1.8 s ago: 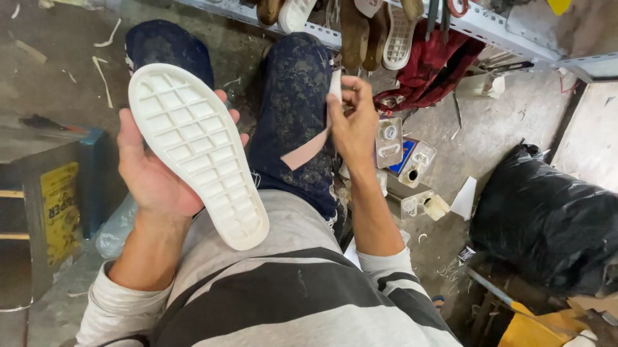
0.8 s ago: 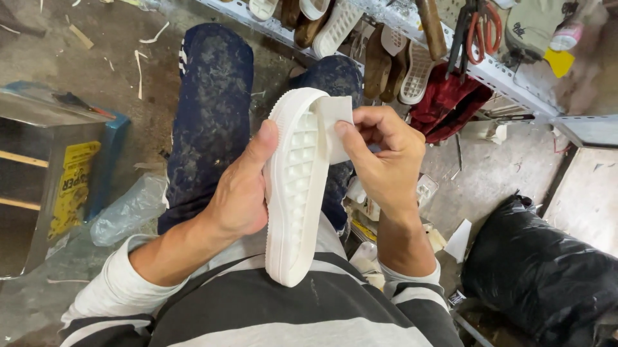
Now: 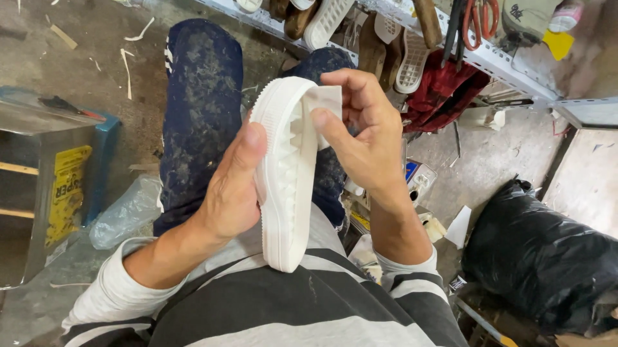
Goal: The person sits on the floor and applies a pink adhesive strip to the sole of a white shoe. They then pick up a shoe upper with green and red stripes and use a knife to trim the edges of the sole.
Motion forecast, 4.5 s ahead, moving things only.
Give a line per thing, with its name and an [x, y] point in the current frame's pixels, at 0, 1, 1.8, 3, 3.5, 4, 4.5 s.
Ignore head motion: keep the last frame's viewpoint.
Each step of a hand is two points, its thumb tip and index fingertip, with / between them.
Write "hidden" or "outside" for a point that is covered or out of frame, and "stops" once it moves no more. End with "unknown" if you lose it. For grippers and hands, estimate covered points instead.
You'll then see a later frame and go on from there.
white rubber shoe sole: [285, 173] [272, 154] [252, 134] [214, 113] [200, 98] [223, 111] [235, 117]
pink adhesive strip: [325, 114] [308, 139] [289, 115] [243, 93] [229, 81] [254, 91] [268, 97]
pink adhesive strip: hidden hidden hidden outside outside outside [409, 116]
left hand: [253, 128]/[294, 101] [244, 128]/[263, 73] [217, 111]/[250, 71] [149, 60]/[187, 60] [134, 40]/[163, 39] [162, 53]/[188, 43] [173, 66]/[212, 41]
right hand: [318, 110]/[326, 81] [299, 114]/[302, 108] [291, 151]/[299, 115] outside outside outside [402, 99]/[394, 95]

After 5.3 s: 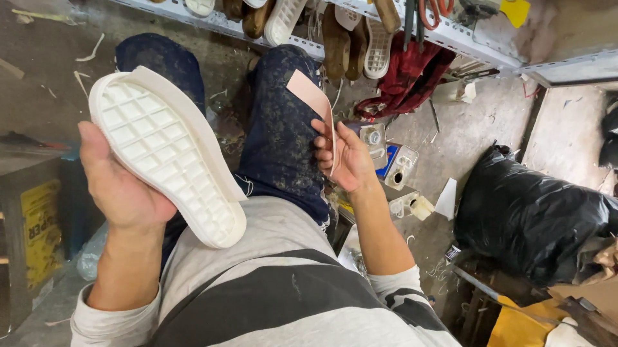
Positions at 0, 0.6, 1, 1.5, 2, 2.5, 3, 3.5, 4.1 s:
white rubber shoe sole: [166, 159] [174, 161] [182, 165] [172, 161] [155, 165] [58, 143] outside [41, 149] [223, 208]
pink adhesive strip: [201, 125] [208, 126] [217, 130] [201, 124] [185, 128] [46, 91] outside [77, 116] [249, 175]
pink adhesive strip: [323, 111] [310, 116] [285, 138] [277, 122] [220, 121] [230, 118] [235, 116] [142, 55] [302, 185]
left hand: [81, 129]/[129, 83] [95, 128]/[143, 87] [105, 130]/[159, 91] [92, 127]/[139, 87] [65, 139]/[116, 92] outside/[23, 74] outside outside [118, 200]/[154, 127]
right hand: [338, 125]/[313, 124] [329, 146]/[321, 119] [305, 132]/[296, 109] [320, 116]/[318, 94] [276, 99]/[275, 66] [235, 101]/[248, 105] [236, 106]/[240, 95] [156, 32]/outside [298, 188]/[290, 183]

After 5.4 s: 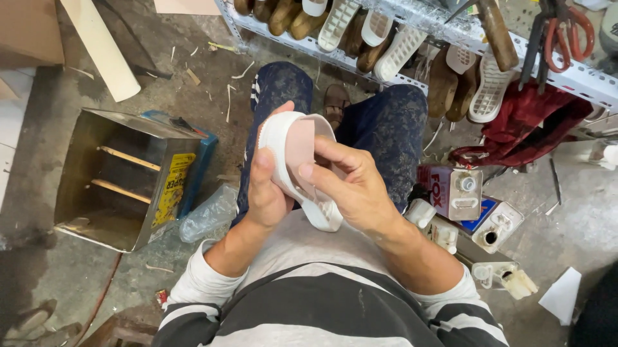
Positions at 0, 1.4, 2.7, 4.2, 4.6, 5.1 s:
white rubber shoe sole: [295, 172] [290, 169] [280, 165] [272, 162] [293, 169] [300, 198]
pink adhesive strip: [326, 130] [321, 121] [305, 135] [293, 138] [314, 132] [344, 205]
pink adhesive strip: [301, 156] [303, 146] [289, 152] [262, 142] [285, 142] [322, 184]
left hand: [261, 156]/[287, 108] [259, 119]/[297, 103] [243, 111]/[284, 109] [220, 118]/[270, 104] [248, 114]/[294, 109] [319, 125]/[350, 144]
right hand: [300, 171]/[289, 147] [300, 185]/[298, 132] [309, 202]/[297, 179] [299, 270]/[296, 205] [314, 211]/[322, 157] [310, 132]/[316, 135]

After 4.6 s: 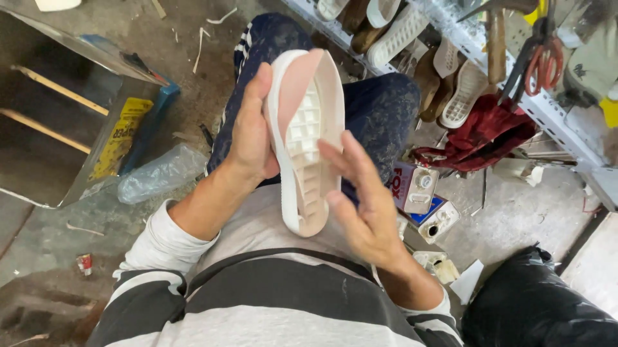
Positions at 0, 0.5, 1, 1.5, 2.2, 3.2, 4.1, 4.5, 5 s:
white rubber shoe sole: [301, 143] [321, 177] [334, 165] [347, 139] [343, 134] [336, 119] [341, 111] stops
pink adhesive strip: [332, 106] [359, 189] [365, 180] [371, 165] hidden [352, 135] [358, 123] stops
pink adhesive strip: [293, 111] [344, 165] [336, 141] [364, 145] [363, 136] [340, 71] stops
left hand: [263, 68]/[313, 75] [351, 99]/[376, 127] [338, 76]/[375, 112] [328, 89]/[367, 67] [320, 93]/[359, 67] [337, 78]/[341, 52] [343, 64]/[331, 71] stops
right hand: [331, 192]/[348, 135] [365, 105]/[365, 110] [354, 126]/[359, 62] [375, 112]/[405, 101] [404, 115]/[401, 86] [356, 66]/[353, 46] [339, 49]/[351, 53] [339, 54]/[347, 55] [343, 54]/[348, 53]

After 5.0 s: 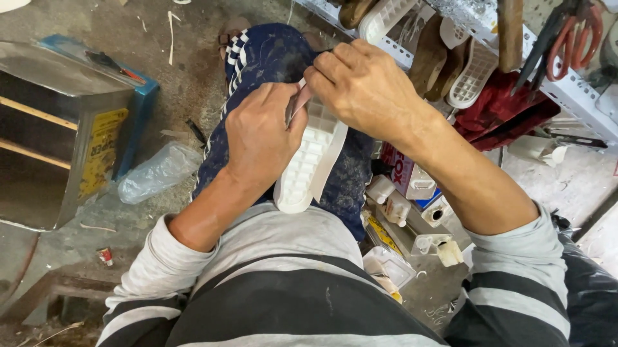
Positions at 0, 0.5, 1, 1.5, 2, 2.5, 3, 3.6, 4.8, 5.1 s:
pink adhesive strip: [330, 159] [332, 155] [332, 151] [332, 151] [334, 147] [333, 148] [334, 143] [333, 150] [329, 154] [328, 152]
pink adhesive strip: [301, 98] [298, 99] [298, 96] [295, 99] [287, 144] [286, 149] [286, 138] [289, 135] [284, 106] [283, 125]
left hand: [305, 94]/[296, 97] [299, 96]/[298, 94] [293, 98]/[295, 91] [295, 91]/[291, 99] [294, 92]/[296, 94] [292, 93]/[289, 100] [294, 89]/[293, 97] [297, 96]/[292, 67] [279, 124]/[266, 62] [280, 154]/[254, 100]
right hand: [308, 76]/[315, 74] [305, 85]/[310, 75] [303, 86]/[309, 73] [305, 73]/[321, 75] [302, 79]/[314, 75] [305, 78]/[312, 70] [312, 71]/[319, 67] [308, 67]/[312, 67] [304, 54]/[316, 74] [306, 63]/[313, 71]

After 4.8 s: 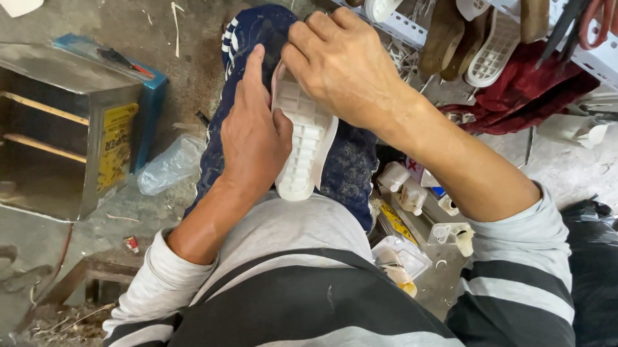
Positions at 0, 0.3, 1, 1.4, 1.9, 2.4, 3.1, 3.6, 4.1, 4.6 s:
white rubber shoe sole: [303, 125] [302, 126] [304, 129] [303, 127] [302, 127] [299, 133] [294, 129] [294, 130] [292, 127] [289, 125]
pink adhesive strip: [326, 145] [326, 143] [328, 144] [327, 142] [328, 140] [327, 131] [323, 115] [323, 124] [316, 124] [313, 131]
pink adhesive strip: [277, 96] [278, 116] [279, 114] [276, 122] [277, 126] [274, 132] [270, 132] [268, 132] [267, 132] [264, 129]
left hand: [275, 115]/[256, 51] [278, 146]/[249, 92] [285, 120]/[264, 95] [271, 106]/[273, 107] [267, 98]/[273, 78] [286, 68]/[305, 37] [327, 68]/[324, 66] [329, 69]/[320, 69] [298, 81]/[329, 30] [318, 64]/[315, 63]
right hand: [293, 40]/[307, 60] [297, 50]/[305, 58] [296, 48]/[305, 58] [301, 44]/[305, 56] [294, 53]/[309, 54] [334, 102]/[350, 75] [311, 113]/[343, 95] [333, 109]/[335, 113] [327, 82]/[334, 80] [320, 70]/[327, 72]

